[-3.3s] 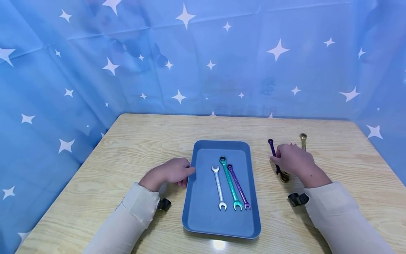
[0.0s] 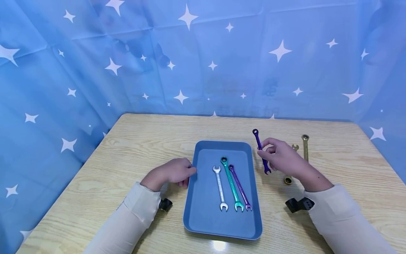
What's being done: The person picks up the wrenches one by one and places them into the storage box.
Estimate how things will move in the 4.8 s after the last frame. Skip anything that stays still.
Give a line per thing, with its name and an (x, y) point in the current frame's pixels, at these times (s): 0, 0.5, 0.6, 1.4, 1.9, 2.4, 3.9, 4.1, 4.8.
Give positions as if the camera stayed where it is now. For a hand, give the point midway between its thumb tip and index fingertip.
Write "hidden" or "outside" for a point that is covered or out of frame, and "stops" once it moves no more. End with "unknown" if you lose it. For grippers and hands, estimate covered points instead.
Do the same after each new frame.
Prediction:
dark purple wrench: (261, 152) (256, 155) (255, 155) (247, 164) (244, 170) (242, 175) stops
right hand: (263, 152) (258, 157) (258, 157) (251, 162) (248, 167) (244, 173) (244, 178) (249, 170) (286, 155)

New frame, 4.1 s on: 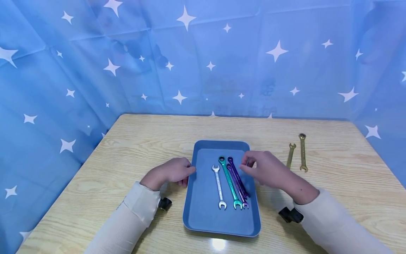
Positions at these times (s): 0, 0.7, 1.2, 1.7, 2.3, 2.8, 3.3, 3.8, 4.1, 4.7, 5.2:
gold ratchet wrench: (289, 162) (289, 162) (289, 162) (289, 162) (290, 164) (289, 166) (290, 168) (290, 165) (285, 162) (272, 161) (261, 165)
right hand: (247, 169) (283, 154) (298, 159) (296, 163) (297, 166) (295, 168) (296, 169) (295, 168) (286, 162) (277, 160) (264, 161)

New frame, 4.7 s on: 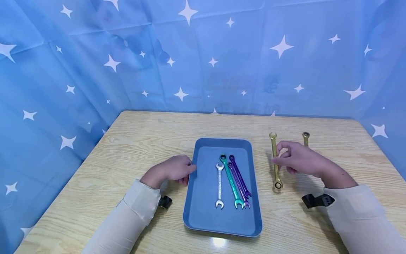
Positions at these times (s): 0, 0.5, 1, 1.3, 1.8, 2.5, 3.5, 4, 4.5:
gold ratchet wrench: (275, 161) (263, 165) (252, 171) (249, 171) (243, 176) (240, 183) (237, 184) stops
right hand: (280, 159) (266, 160) (255, 167) (251, 166) (244, 169) (243, 178) (241, 181) (256, 161) (285, 151)

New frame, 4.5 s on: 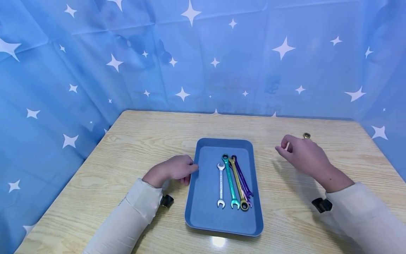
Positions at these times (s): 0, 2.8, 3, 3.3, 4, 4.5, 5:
gold ratchet wrench: (307, 152) hidden (306, 157) (298, 156) (276, 160) (264, 169) (248, 172)

